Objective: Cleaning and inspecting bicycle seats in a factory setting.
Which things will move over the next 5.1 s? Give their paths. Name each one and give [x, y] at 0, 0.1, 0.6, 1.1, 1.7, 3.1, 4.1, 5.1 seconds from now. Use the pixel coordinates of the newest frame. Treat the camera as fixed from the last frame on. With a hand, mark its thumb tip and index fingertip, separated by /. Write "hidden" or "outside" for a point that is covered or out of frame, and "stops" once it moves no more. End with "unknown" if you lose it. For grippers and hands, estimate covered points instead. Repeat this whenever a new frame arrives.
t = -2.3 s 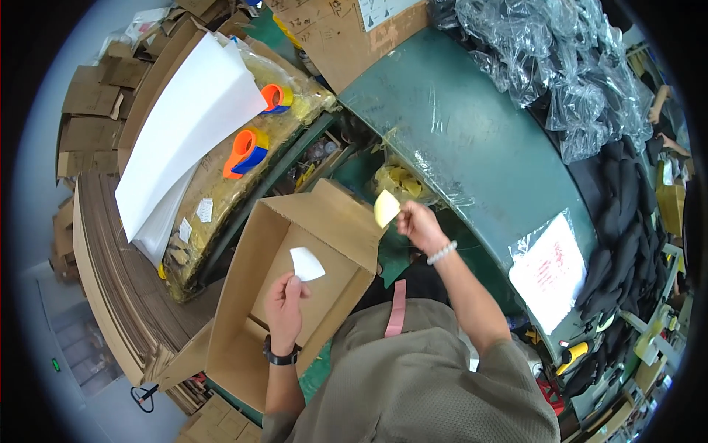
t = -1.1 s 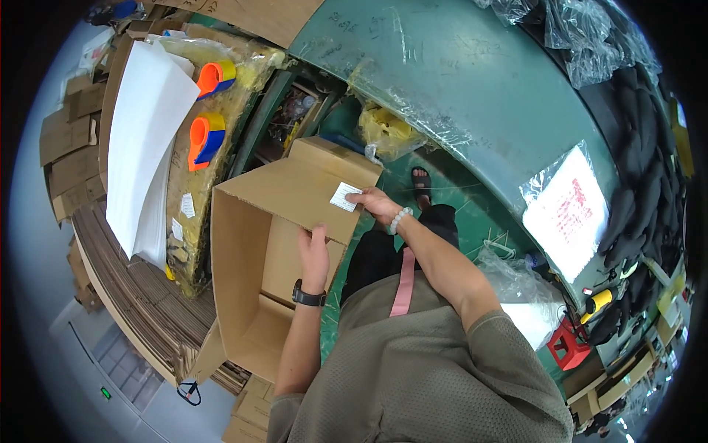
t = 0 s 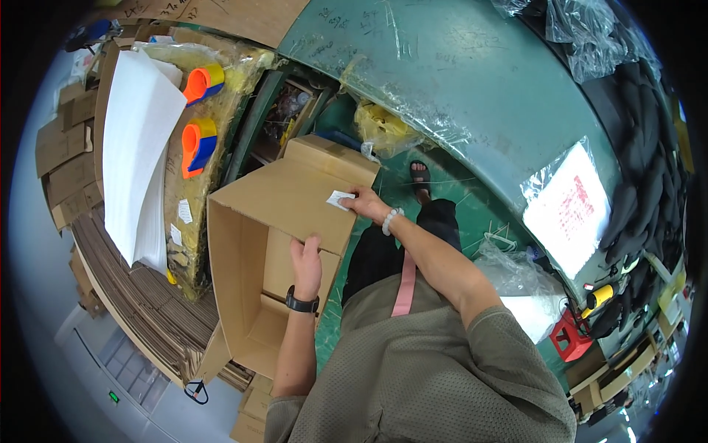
open cardboard box: [277, 260] [277, 258] [279, 256] [293, 235] [419, 286] stops
black bicycle seat: hidden hidden hidden [624, 213] [624, 213] [606, 235] [585, 233] [578, 230]
small black clamp tool: hidden hidden hidden hidden [609, 267] [609, 267] [597, 269] [601, 246]
left hand: [315, 234]/[316, 229] [315, 236]/[317, 230] [312, 240]/[314, 241] [301, 210]/[295, 223] [521, 239]/[522, 219] [594, 239]/[586, 244] [575, 247]/[579, 260] [568, 250]/[568, 260]
right hand: [339, 197]/[342, 196] [342, 182]/[350, 183] [344, 186]/[354, 182] [472, 213]/[473, 212] [561, 234]/[561, 231] [585, 276]/[580, 269] [586, 285]/[601, 268] [588, 261]/[600, 250]

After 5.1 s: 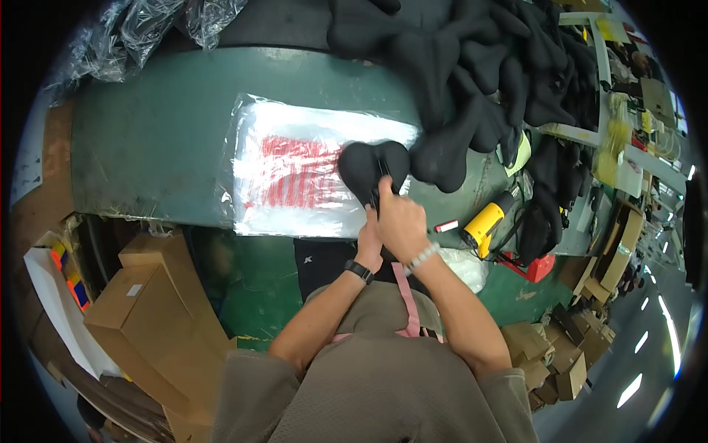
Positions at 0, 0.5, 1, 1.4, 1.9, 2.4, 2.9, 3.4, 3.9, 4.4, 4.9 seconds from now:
black bicycle seat: [373, 174] [370, 175] [384, 185] [410, 192] [429, 191] [456, 205] [464, 219] [509, 234] [512, 223] stops
black bicycle seat: [445, 155] [445, 155] [445, 155] [445, 155] [445, 155] [445, 155] [445, 155] [445, 155] [445, 155] [474, 160] [511, 175]
small black clamp tool: [382, 183] [382, 197] [482, 196] [480, 188] stops
left hand: [363, 208]/[384, 214] [363, 208]/[387, 214] [358, 211]/[385, 228] [392, 230]/[397, 235] [394, 228]/[412, 246] [412, 242]/[416, 232] [425, 249]/[414, 253] [379, 200]/[364, 192] [375, 200]/[362, 192] [424, 177]/[393, 143] [423, 188]/[403, 162]
right hand: [374, 213]/[390, 187] [375, 226]/[393, 196] [464, 197]/[487, 197] [444, 193]/[458, 184] [467, 203]/[466, 184] [457, 243]/[469, 209] [454, 253]/[451, 234] [503, 256]/[497, 246] [511, 236]/[500, 230] [495, 235]/[499, 236] [453, 193]/[462, 188]

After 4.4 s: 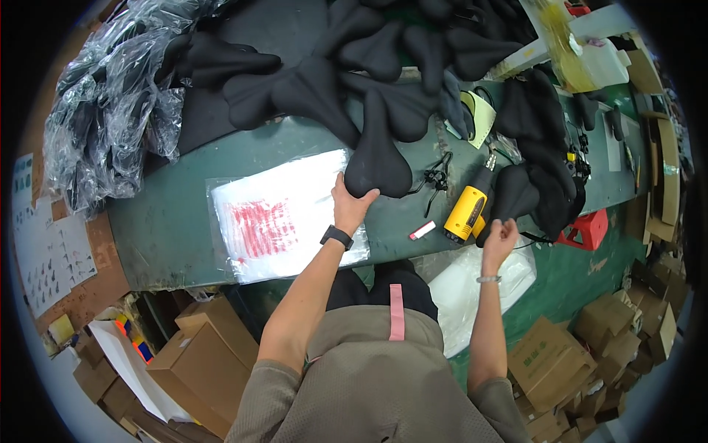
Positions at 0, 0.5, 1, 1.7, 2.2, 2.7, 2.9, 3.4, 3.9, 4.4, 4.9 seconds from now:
black bicycle seat: [314, 94] [314, 94] [317, 92] [314, 151] [375, 189] [385, 209] [368, 207] [347, 202] [343, 218] [317, 202] [322, 188]
left hand: [376, 191]/[340, 173] [380, 202]/[358, 185] [346, 126]/[330, 129] [307, 191]/[349, 184] [350, 216]/[339, 217] [341, 213]/[340, 219] [364, 226]/[359, 212] [385, 262]/[375, 210] [310, 222]/[339, 216] [289, 207]/[310, 202] [294, 194]/[319, 190]
right hand: [495, 220]/[504, 219] [417, 194]/[429, 185] [407, 233]/[412, 228] [359, 222]/[350, 217] [378, 258]/[385, 247] [425, 261]/[395, 263] [432, 256]/[389, 261] [442, 261]/[381, 259] [371, 266]/[349, 289] [448, 134]/[465, 127] [502, 108]/[494, 106]

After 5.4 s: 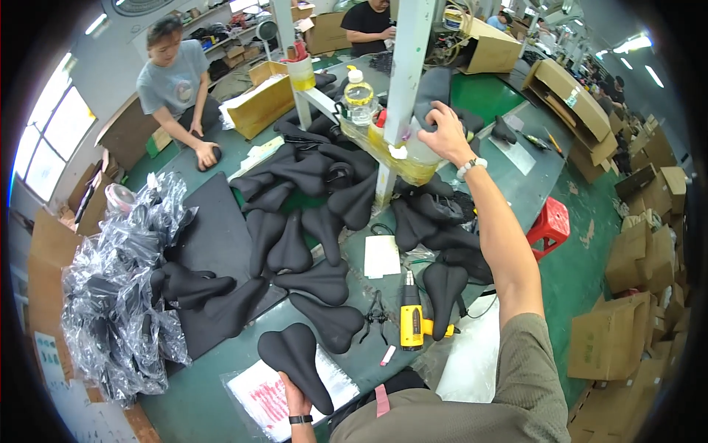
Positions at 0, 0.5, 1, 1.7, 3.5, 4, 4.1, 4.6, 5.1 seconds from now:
black bicycle seat: [293, 357] [295, 363] [297, 364] [290, 367] [347, 373] [329, 372] [298, 364] [253, 354] [257, 376]
gray cleaning cloth: [433, 97] [423, 120] [421, 121] [438, 184] [283, 395] [268, 370] [281, 382] [322, 410] [531, 125]
left hand: [277, 372]/[297, 362] [285, 378]/[303, 365] [290, 381]/[307, 367] [278, 389]/[297, 372] [284, 381]/[290, 375] [280, 392]/[292, 379] [269, 396]/[283, 382] [244, 389]/[260, 375] [262, 397]/[273, 381]
right hand: [427, 130]/[435, 118] [424, 143]/[423, 108] [423, 141]/[423, 109] [465, 165]/[450, 160] [322, 417]/[304, 394] [316, 406]/[296, 386] [327, 430]/[307, 409] [332, 433]/[318, 417] [487, 146]/[497, 136]

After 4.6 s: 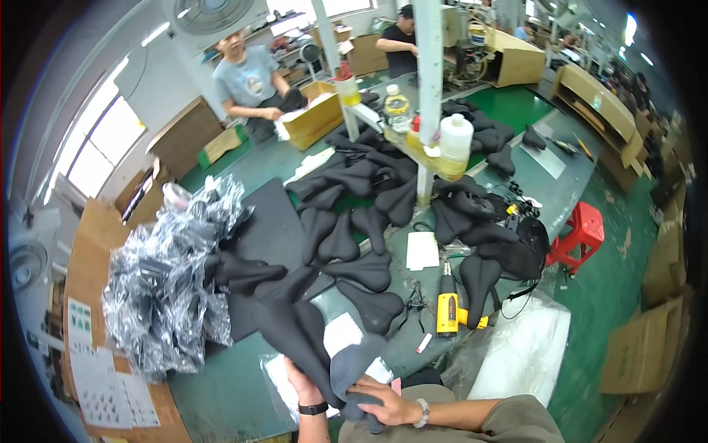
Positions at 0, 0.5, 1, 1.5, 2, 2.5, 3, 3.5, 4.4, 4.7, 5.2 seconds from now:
black bicycle seat: [297, 338] [298, 360] [314, 359] [385, 319] [371, 334] [349, 350] [323, 355] [287, 361] [174, 388] stops
gray cleaning cloth: [356, 371] [539, 118] [458, 137] stops
clear plastic bag: hidden hidden hidden [321, 371] [326, 370] [326, 370] [280, 358] [288, 368] [174, 388] stops
clear plastic bag: hidden hidden hidden hidden hidden hidden [252, 389] [215, 392] [225, 405] [268, 391] [306, 373]
left hand: [286, 353]/[303, 342] [301, 363]/[314, 349] [301, 370]/[312, 357] [371, 340]/[374, 340] [366, 353]/[364, 356] [348, 356]/[352, 357] [338, 381]/[336, 373] [302, 383]/[307, 377] [262, 411]/[259, 411] [285, 387]/[288, 387] [325, 361]/[329, 362]
right hand: [362, 396]/[352, 378] [504, 140]/[513, 131] [407, 264]/[406, 256] [431, 353]/[421, 361] [425, 361]/[429, 355] [385, 373]/[386, 342] [362, 364]/[370, 363] [316, 390]/[322, 389] [333, 398]/[332, 384] [353, 339]/[357, 327] [315, 284]/[305, 268]

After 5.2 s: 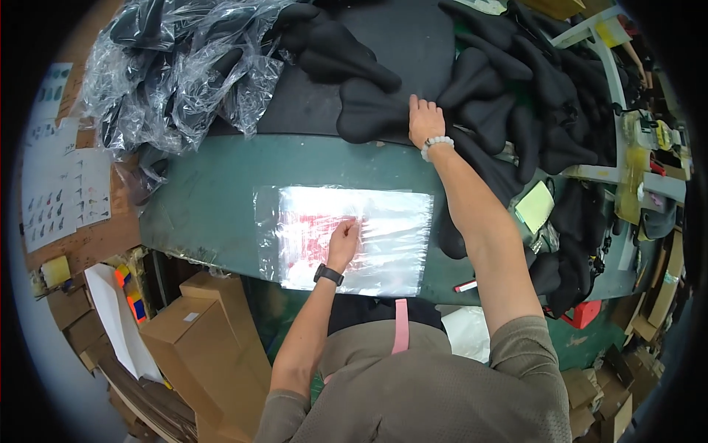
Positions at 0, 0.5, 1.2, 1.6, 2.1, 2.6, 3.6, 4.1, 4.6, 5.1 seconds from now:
black bicycle seat: [374, 112] [391, 228] [391, 222] [283, 233] [168, 178] stops
black bicycle seat: [346, 52] [346, 52] [346, 52] [346, 52] [346, 52] [336, 65] [370, 233] [374, 224] [393, 227] [405, 229]
gray cleaning cloth: [655, 213] [655, 213] [655, 213] [655, 213] [655, 213] [655, 213] [655, 213] [655, 210] [616, 238] [408, 317]
clear plastic bag: [332, 235] [336, 238] [376, 231] [291, 235] [169, 179] stops
left hand: [358, 225]/[359, 226] [348, 214]/[353, 216] [378, 307]/[383, 304] [279, 243]/[294, 236] [344, 245]/[327, 219] [358, 252]/[335, 220] [347, 227]/[365, 228] [351, 224]/[373, 225] [370, 222]/[395, 220] [380, 232]/[402, 227]
right hand: [414, 131]/[416, 104] [400, 273]/[420, 238] [403, 267]/[420, 246] [314, 288]/[321, 250] [401, 176]/[416, 160] [355, 110]/[368, 95] [408, 285]/[392, 282] [661, 221]/[664, 238] [600, 279]/[608, 273] [412, 339]/[417, 326]

